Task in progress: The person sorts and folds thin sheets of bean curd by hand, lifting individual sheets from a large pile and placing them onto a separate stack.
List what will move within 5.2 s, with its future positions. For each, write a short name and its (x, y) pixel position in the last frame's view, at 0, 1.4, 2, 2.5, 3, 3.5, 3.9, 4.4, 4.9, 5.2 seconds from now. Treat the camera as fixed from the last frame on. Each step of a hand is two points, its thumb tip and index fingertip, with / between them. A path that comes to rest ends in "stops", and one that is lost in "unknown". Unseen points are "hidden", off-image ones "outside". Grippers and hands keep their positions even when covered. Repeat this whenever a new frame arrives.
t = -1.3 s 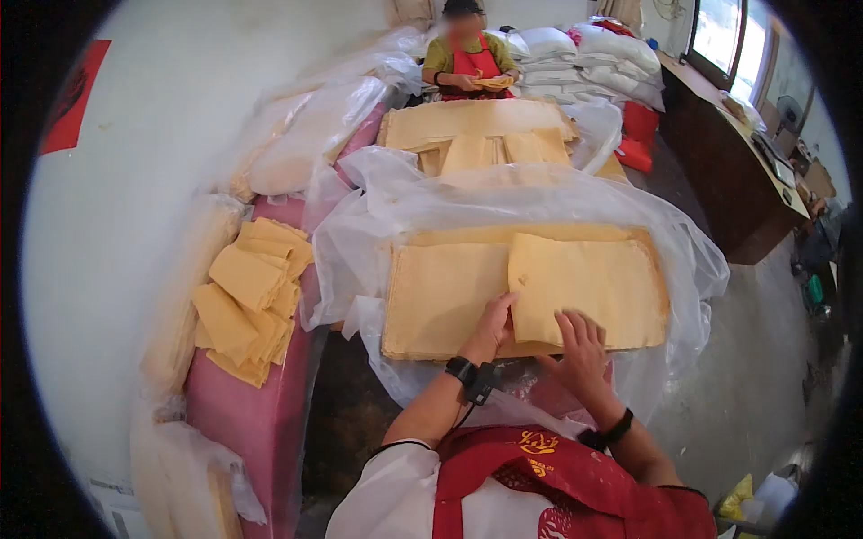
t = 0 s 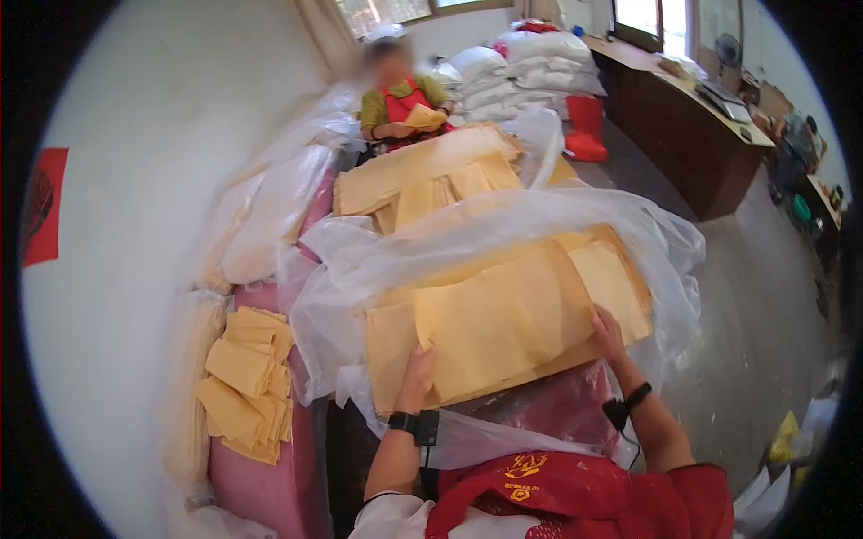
yellow bean curd sheet: (504, 323) (487, 338) (482, 345) (286, 337) (224, 405) stops
left hand: (437, 348)/(440, 336) (483, 348)/(479, 327) (489, 354)/(476, 321) (278, 377)/(276, 375) (243, 425)/(235, 419) (389, 410)/(375, 392) (381, 407)/(377, 392) (375, 391)/(363, 377) (381, 378)/(362, 368) (382, 391)/(366, 372)
right hand: (588, 319)/(586, 304) (517, 341)/(516, 339) (521, 343)/(525, 335) (456, 332)/(445, 311) (491, 372)/(486, 361) (499, 367)/(497, 355) (469, 392)/(466, 381) (407, 408)/(410, 398) (402, 380)/(409, 385) (449, 327)/(446, 337)

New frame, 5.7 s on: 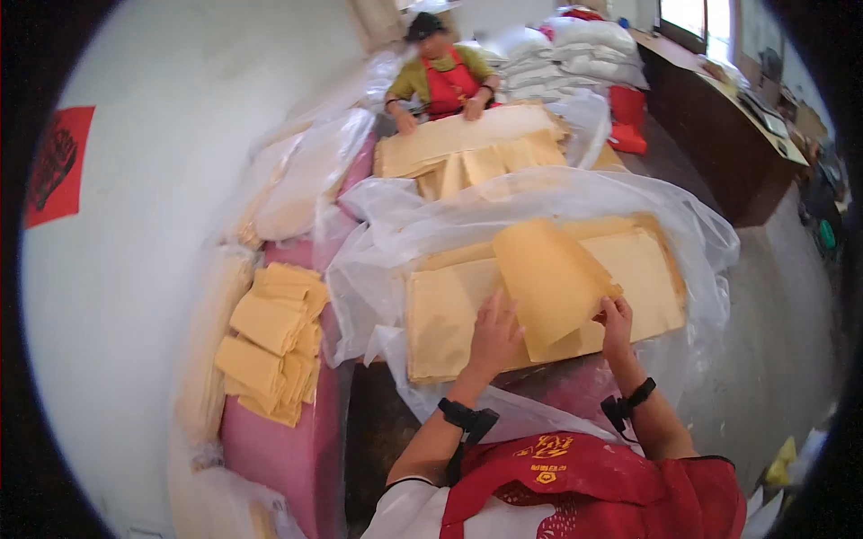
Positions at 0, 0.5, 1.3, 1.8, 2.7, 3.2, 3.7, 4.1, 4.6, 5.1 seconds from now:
yellow bean curd sheet: (553, 286) (593, 289) (608, 276) (534, 307) (503, 312) (512, 336) (503, 335) (500, 340) (249, 364) (252, 362)
left hand: (520, 328)/(515, 300) (568, 320)/(568, 293) (588, 263)/(588, 241) (486, 309)/(493, 292) (490, 349)/(481, 343) (478, 353)/(476, 352) (517, 349)/(514, 320) (471, 346)/(461, 330) (244, 385)/(238, 387) (421, 366)/(411, 349)
right hand: (605, 298)/(600, 297) (669, 315)/(673, 316) (587, 314)/(591, 296) (637, 289)/(621, 299) (534, 340)/(519, 316) (539, 320)/(548, 308) (520, 327)/(515, 298) (530, 353)/(519, 311) (538, 351)/(526, 324) (515, 367)/(510, 332)

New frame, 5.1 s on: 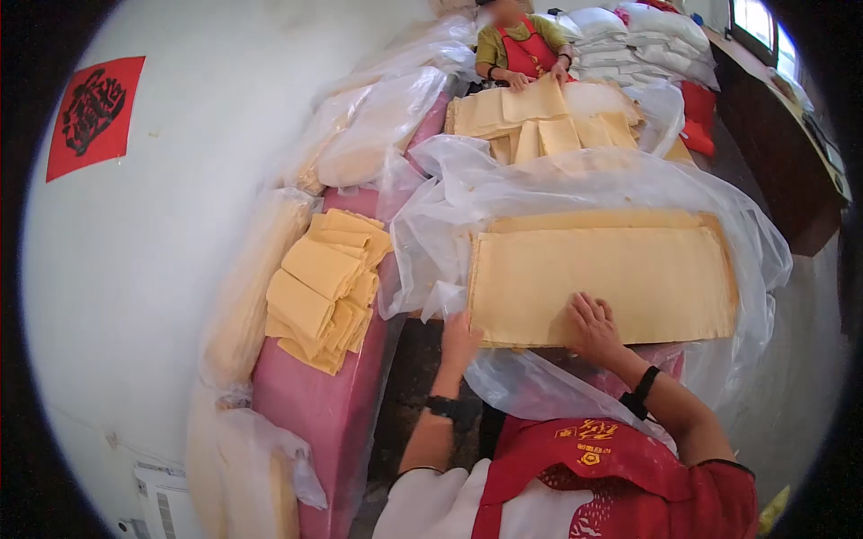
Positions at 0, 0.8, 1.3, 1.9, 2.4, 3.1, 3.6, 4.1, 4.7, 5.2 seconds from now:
yellow bean curd sheet: (600, 286) (621, 280) (625, 239) (651, 275) (646, 233) (573, 287) (610, 298) (600, 292) (568, 280) (563, 303)
left hand: (477, 328)/(470, 310) (500, 298)/(500, 301) (517, 289)/(510, 279) (548, 291)/(554, 282) (552, 222)/(549, 209) (467, 281)/(466, 271) (592, 347)/(615, 326) (576, 351)/(597, 331) (541, 309)/(516, 287) (538, 296)/(533, 296)
right hand: (570, 344)/(573, 307) (547, 348)/(555, 307) (609, 244)/(604, 256) (589, 356)/(585, 333) (684, 298)/(690, 277) (670, 349)/(680, 326) (654, 322)/(643, 321) (624, 340)/(612, 334) (597, 315)/(587, 299) (591, 287)/(600, 283)

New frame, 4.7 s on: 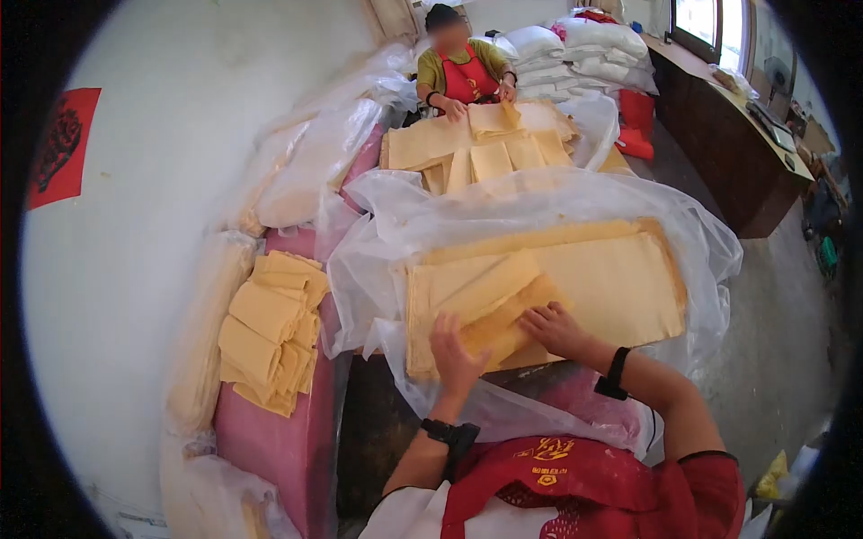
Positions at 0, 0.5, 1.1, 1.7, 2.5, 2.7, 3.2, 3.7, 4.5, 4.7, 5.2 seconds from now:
yellow bean curd sheet: (499, 307) (498, 329) (505, 320) (421, 334) (256, 421) stops
yellow bean curd sheet: (593, 286) (593, 286) (593, 286) (593, 286) (593, 286) (593, 286) (545, 300) (553, 279) (553, 273) (540, 254) (605, 295)
left hand: (478, 337)/(450, 318) (475, 324)/(471, 324) (515, 346)/(506, 311) (365, 350)/(367, 349) (386, 381)/(373, 364) (429, 374)/(414, 347) (426, 347)/(422, 334) (481, 348)/(474, 320) (516, 323)/(513, 308) (521, 306)/(511, 281) (545, 306)/(529, 282)
right hand: (537, 335)/(525, 321) (527, 309)/(537, 303) (514, 337)/(513, 307) (503, 310)/(491, 296) (500, 361)/(494, 348) (499, 367)/(492, 352) (483, 368)/(487, 353) (570, 298)/(557, 307) (540, 264)/(538, 263) (544, 268)/(545, 261) (633, 328)/(626, 331)

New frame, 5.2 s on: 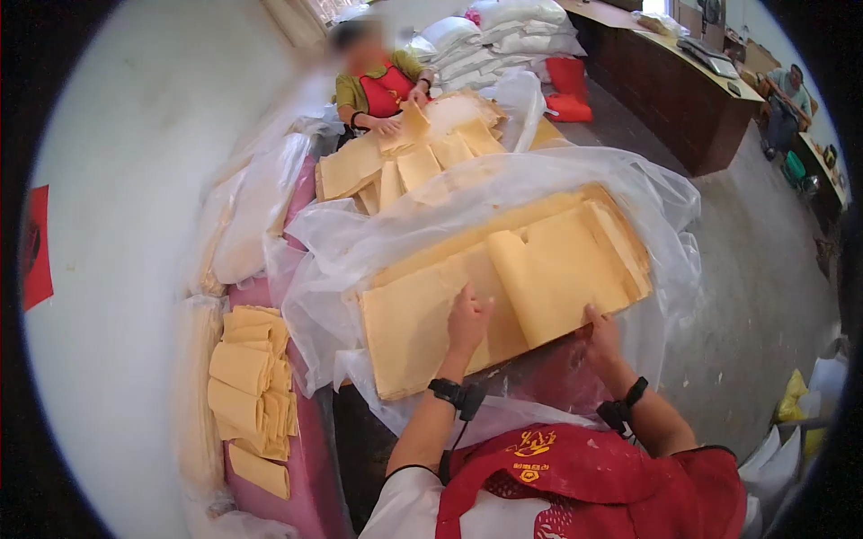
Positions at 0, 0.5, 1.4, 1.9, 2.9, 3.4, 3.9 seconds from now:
yellow bean curd sheet: (560, 274) (557, 273) (469, 312) (457, 314) (427, 326) (429, 327) (448, 333)
left hand: (493, 304)/(472, 283) (516, 297)/(511, 270) (412, 329)/(421, 305) (486, 358)/(486, 345) (423, 382)/(411, 378) (440, 375)/(434, 365) (409, 338)/(406, 331)
right hand: (591, 304)/(585, 307) (537, 361)/(536, 357) (544, 274)/(552, 253) (524, 275)/(522, 257) (469, 297)/(478, 292) (476, 321)/(467, 297) (476, 300)/(484, 293)

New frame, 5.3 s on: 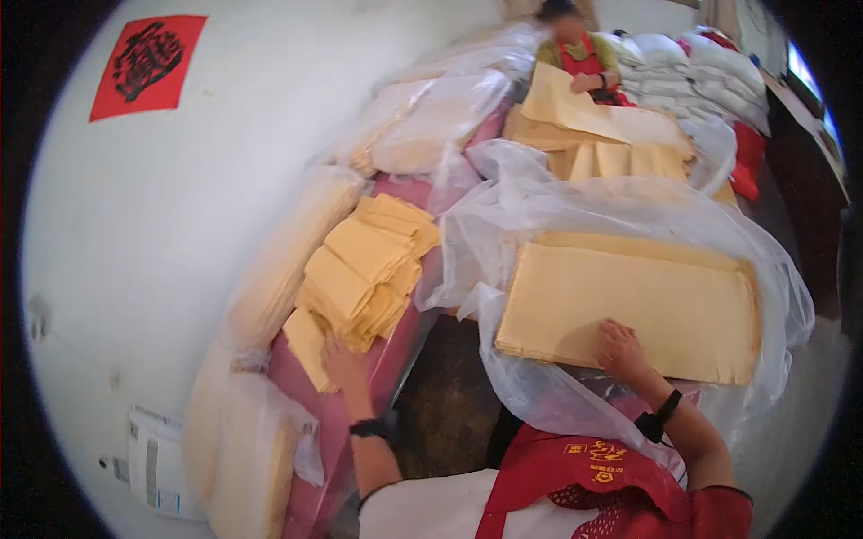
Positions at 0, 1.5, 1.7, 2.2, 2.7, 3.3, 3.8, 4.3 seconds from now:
yellow bean curd sheet: (631, 307) (634, 311) (639, 309) (647, 310) (682, 318) (697, 319) (703, 317) (651, 315)
left hand: (356, 341)/(340, 330) (513, 318)/(512, 313) (528, 302)/(533, 298) (544, 302)/(544, 301) (538, 307)/(536, 286) (658, 325)/(666, 300) (657, 328)/(663, 291) (593, 300)/(603, 283)
right hand: (601, 353)/(600, 334) (587, 368)/(592, 341) (564, 362)/(580, 333) (562, 310)/(568, 314) (715, 347)/(710, 348) (725, 356)/(739, 340) (679, 340)/(695, 316) (700, 368)/(710, 361)

